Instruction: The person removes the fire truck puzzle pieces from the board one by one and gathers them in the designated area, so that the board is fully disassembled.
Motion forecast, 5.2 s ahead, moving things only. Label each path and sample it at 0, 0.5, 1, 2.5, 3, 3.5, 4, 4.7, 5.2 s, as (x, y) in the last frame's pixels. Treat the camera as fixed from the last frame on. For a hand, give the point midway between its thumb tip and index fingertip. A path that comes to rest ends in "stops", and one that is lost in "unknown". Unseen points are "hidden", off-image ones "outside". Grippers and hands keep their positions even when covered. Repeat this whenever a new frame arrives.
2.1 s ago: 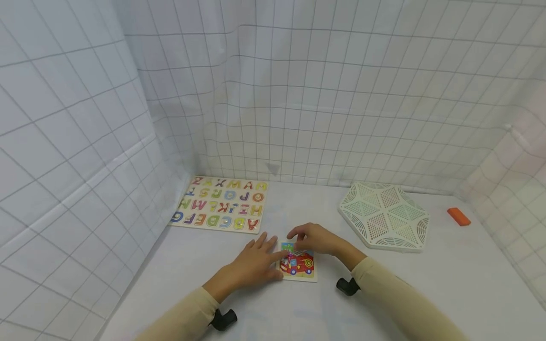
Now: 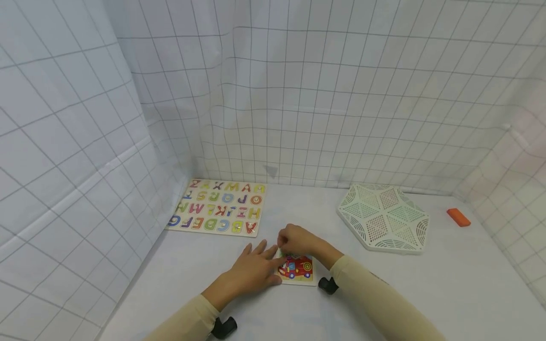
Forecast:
green tree and sky corner puzzle piece: hidden (284, 252) (283, 252) (285, 250) (284, 249) (292, 238) (321, 251) stops
right hand: (272, 250) (274, 248) (274, 248) (272, 244) (275, 249) (283, 236) (313, 246) (305, 242) (281, 250)

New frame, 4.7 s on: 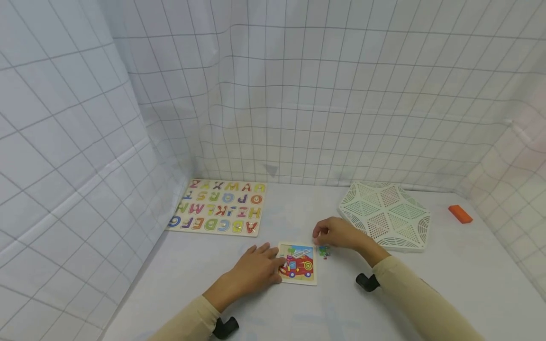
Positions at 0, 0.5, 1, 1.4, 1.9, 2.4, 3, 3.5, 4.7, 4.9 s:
sky and treetop edge puzzle piece: (297, 250) (297, 250) (293, 250) (293, 249) (293, 247) (295, 244) (320, 238) (336, 247) stops
right hand: (305, 241) (282, 250) (282, 252) (282, 253) (284, 251) (285, 246) (310, 235) (330, 243) stops

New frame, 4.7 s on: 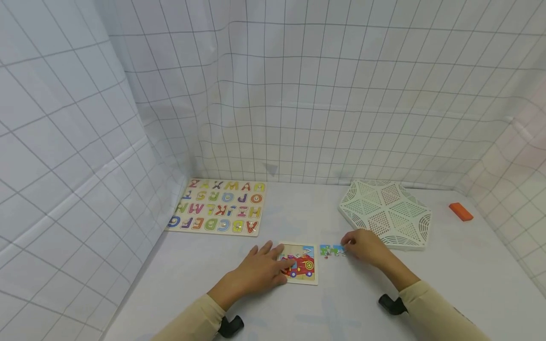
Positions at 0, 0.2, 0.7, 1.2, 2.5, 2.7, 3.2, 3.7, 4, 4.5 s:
sky and ladder corner puzzle piece: (308, 251) (308, 251) (308, 251) (308, 250) (337, 242) (356, 244) (356, 247) (354, 251) stops
right hand: (334, 246) (334, 245) (295, 251) (295, 256) (326, 234) (343, 234) (345, 245) (346, 251) (346, 249) (338, 242)

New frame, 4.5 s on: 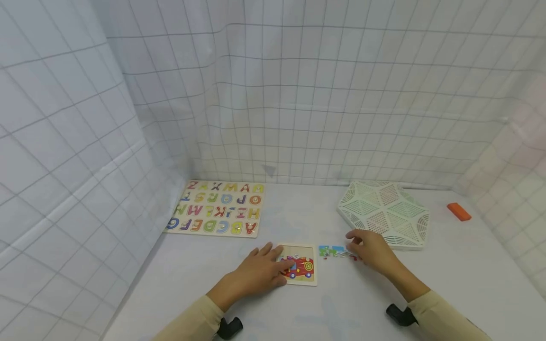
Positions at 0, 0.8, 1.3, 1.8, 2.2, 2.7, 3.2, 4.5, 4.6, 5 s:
fire truck windshield puzzle piece: hidden (286, 261) (286, 261) (285, 262) (287, 261) (312, 244) (326, 265) hidden hidden hidden
left hand: (282, 272) (282, 272) (277, 274) (272, 263) (273, 264) (272, 264) (272, 265) (272, 263) stops
right hand: (337, 242) (288, 256) (281, 258) (280, 260) (281, 259) (307, 241) (320, 261) (285, 256) stops

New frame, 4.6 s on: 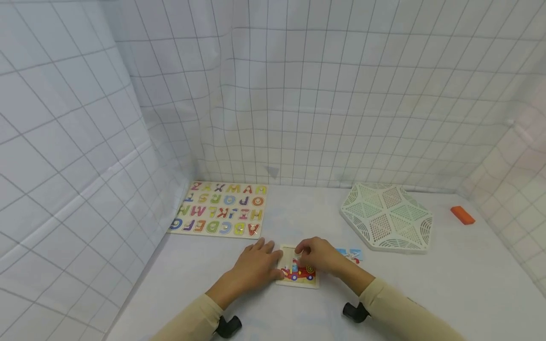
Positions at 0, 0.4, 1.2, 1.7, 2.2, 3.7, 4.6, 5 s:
red fire truck center puzzle piece: (297, 265) (297, 265) (297, 264) (297, 263) (298, 262) (336, 259) (342, 268) (342, 269)
right hand: (287, 258) (287, 261) (289, 260) (288, 260) (287, 259) (328, 250) (336, 265) (338, 261)

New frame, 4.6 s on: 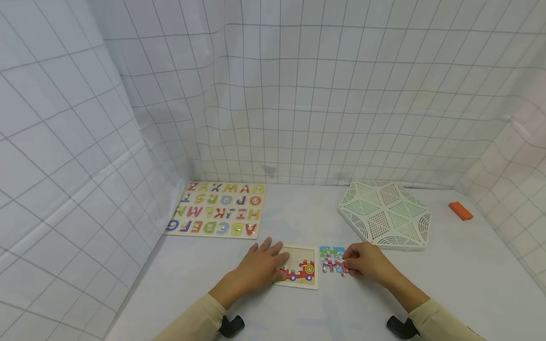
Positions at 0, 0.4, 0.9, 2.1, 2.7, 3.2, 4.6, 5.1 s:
yellow hose reel puzzle piece: (309, 268) (309, 268) (309, 268) (308, 265) (327, 258) (362, 266) stops
right hand: (335, 263) (337, 260) (303, 260) (299, 265) (320, 252) (356, 260) (294, 265) (280, 271)

